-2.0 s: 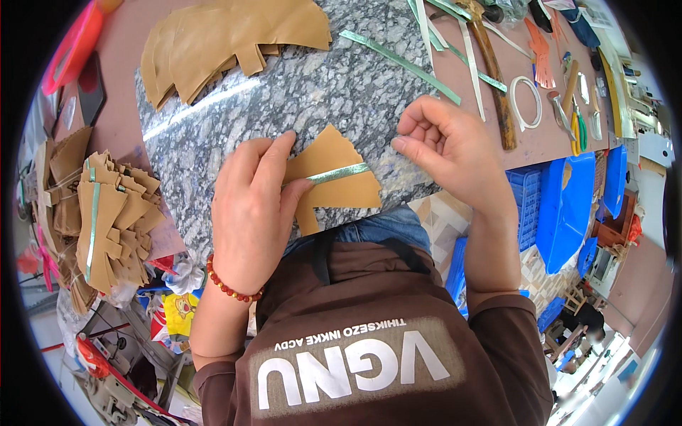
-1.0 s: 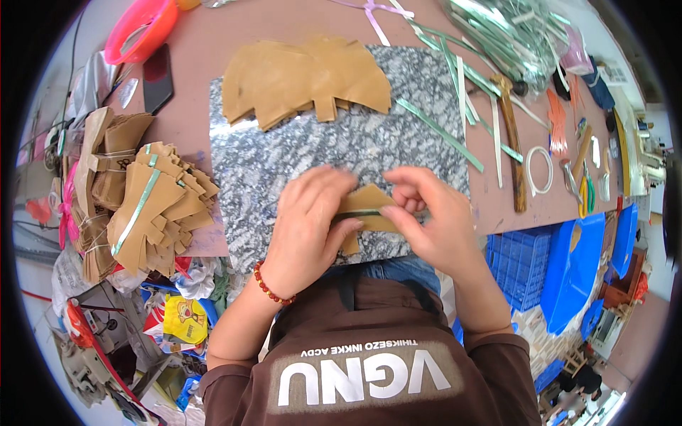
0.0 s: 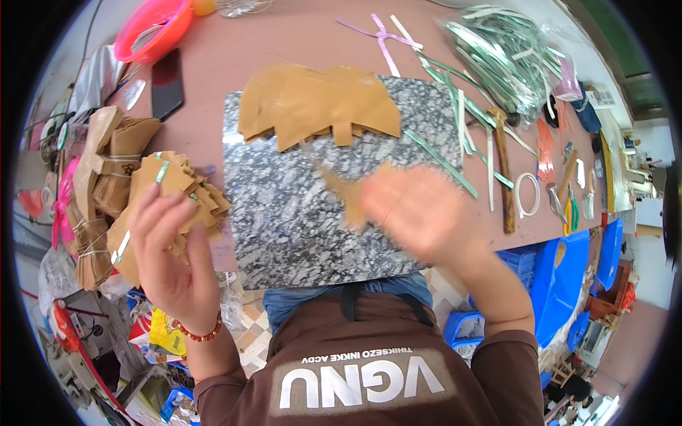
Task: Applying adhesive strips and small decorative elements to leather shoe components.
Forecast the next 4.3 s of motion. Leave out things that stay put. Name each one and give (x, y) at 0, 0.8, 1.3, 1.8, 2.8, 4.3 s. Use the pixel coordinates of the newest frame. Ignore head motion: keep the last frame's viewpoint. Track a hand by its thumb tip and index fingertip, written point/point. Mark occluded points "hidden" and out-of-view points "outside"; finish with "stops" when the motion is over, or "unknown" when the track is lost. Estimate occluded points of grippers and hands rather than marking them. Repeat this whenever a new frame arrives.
tan leather shoe piece: (357, 194) (358, 233) (346, 232) stops
metallic green adhesive strip: (441, 162) (426, 150) (381, 223) (367, 282) (362, 291) (360, 289)
left hand: (200, 224)/(192, 205) (345, 265)/(356, 248) (378, 225)/(383, 215) (364, 251)/(360, 251) (358, 265)/(358, 258) (351, 265)/(348, 262)
right hand: (379, 216)/(375, 199) (425, 153)/(431, 149) (387, 235)/(389, 228) (378, 249)/(371, 237) (369, 252)/(373, 246) (365, 266)/(366, 255)

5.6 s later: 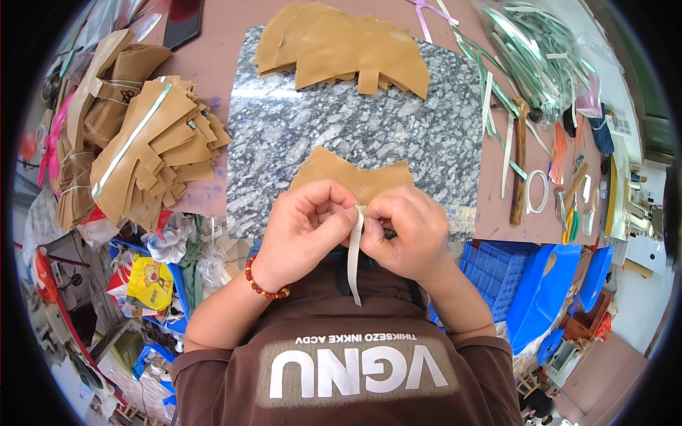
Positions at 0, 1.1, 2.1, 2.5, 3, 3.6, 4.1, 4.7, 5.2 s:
metallic green adhesive strip: (355, 250) (363, 235) (396, 295) (344, 256) (331, 263) (360, 219) (320, 190) (317, 189) (356, 190)
left hand: (351, 212)/(354, 213) (359, 202)/(358, 206) (354, 274)/(361, 284) (315, 246)/(334, 241) (321, 255)/(326, 267) (302, 279)/(298, 272) (295, 233)/(291, 221) (295, 229)/(304, 211) (278, 219)/(294, 200)
right hand: (370, 214)/(377, 212) (363, 218)/(373, 210) (448, 289)/(445, 273) (355, 270)/(348, 280) (340, 275)/(348, 285) (368, 229)/(375, 224) (332, 186)/(343, 193) (331, 187)/(346, 192) (410, 197)/(414, 197)

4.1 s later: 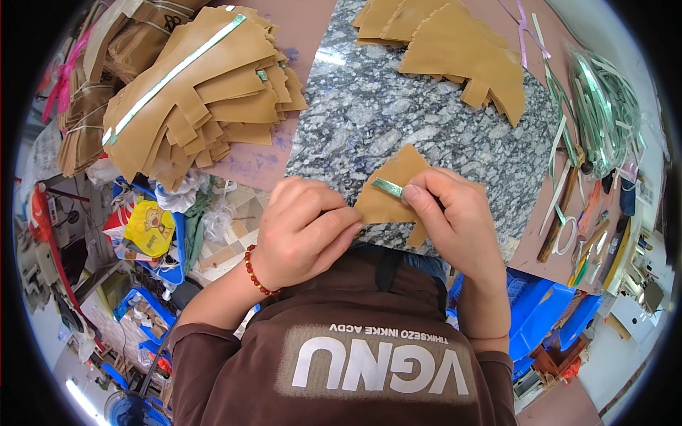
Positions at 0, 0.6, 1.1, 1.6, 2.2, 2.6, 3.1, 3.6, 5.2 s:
tan leather shoe piece: (413, 194) (413, 194) (413, 194) (413, 194) (413, 194) (413, 194) (413, 194) (425, 199) (183, 74)
metallic green adhesive strip: (399, 193) (394, 190) (434, 203) (435, 203) (437, 205) (437, 205) (437, 205) (441, 206) (187, 69)
left hand: (352, 227)/(355, 217) (349, 222)/(369, 208) (335, 208)/(362, 193) (330, 203)/(362, 186) (326, 208)/(379, 188) (412, 263)/(448, 214) (338, 220)/(330, 163) (400, 195)/(403, 177) (425, 70)/(471, 39)
right hand: (409, 190)/(414, 198) (406, 190)/(417, 197) (474, 219)/(476, 219) (474, 220)/(478, 207) (496, 217)/(509, 215) (472, 210)/(484, 214) (463, 213)/(481, 217) (472, 207)/(484, 216) (610, 121)/(617, 120)

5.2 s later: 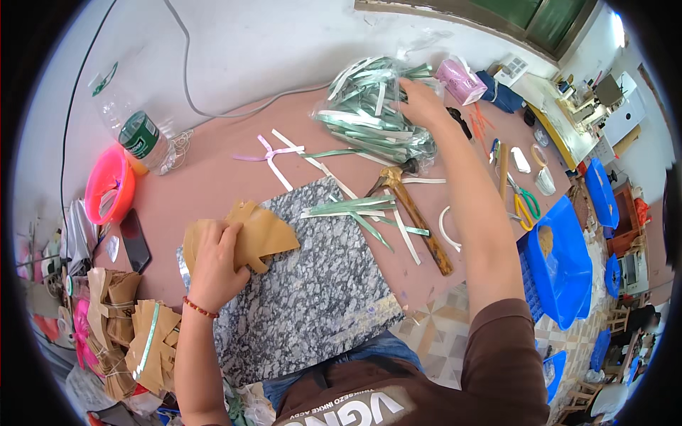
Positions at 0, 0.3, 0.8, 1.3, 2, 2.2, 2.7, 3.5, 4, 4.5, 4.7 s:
tan leather shoe piece: (254, 236) (270, 285) (306, 321) stops
metallic green adhesive strip: hidden hidden hidden hidden (402, 262) (402, 262) (404, 268) (308, 370) (307, 363) (306, 373) (302, 295)
bunch of green adhesive strips: hidden (401, 93) (439, 147) (347, 206) (339, 208) stops
left hand: (235, 267)/(236, 225) (249, 319)/(245, 267) (295, 348)/(288, 307) (301, 355)/(289, 312) (337, 351)/(312, 307) (343, 355)/(310, 299) (306, 346)/(287, 305) (312, 378)/(306, 357) (311, 376)/(328, 380) (318, 386)/(310, 379) (290, 367)/(276, 362)
right hand: (398, 98)/(403, 86) (394, 90)/(401, 85) (431, 133)/(441, 133) (370, 247)/(370, 212) (359, 211)/(359, 203) (410, 213)/(408, 205) (408, 269)/(413, 262) (326, 366)/(320, 359) (322, 355)/(321, 346) (321, 371)/(321, 362) (325, 297)/(329, 292)

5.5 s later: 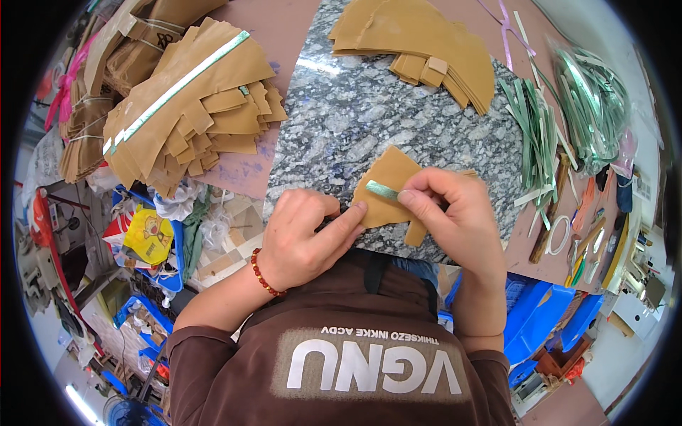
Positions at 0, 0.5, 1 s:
metallic green adhesive strip: (392, 194) (379, 194) (424, 201)
right hand: (403, 197)/(407, 198) (393, 194)/(402, 198) (476, 211)/(480, 208)

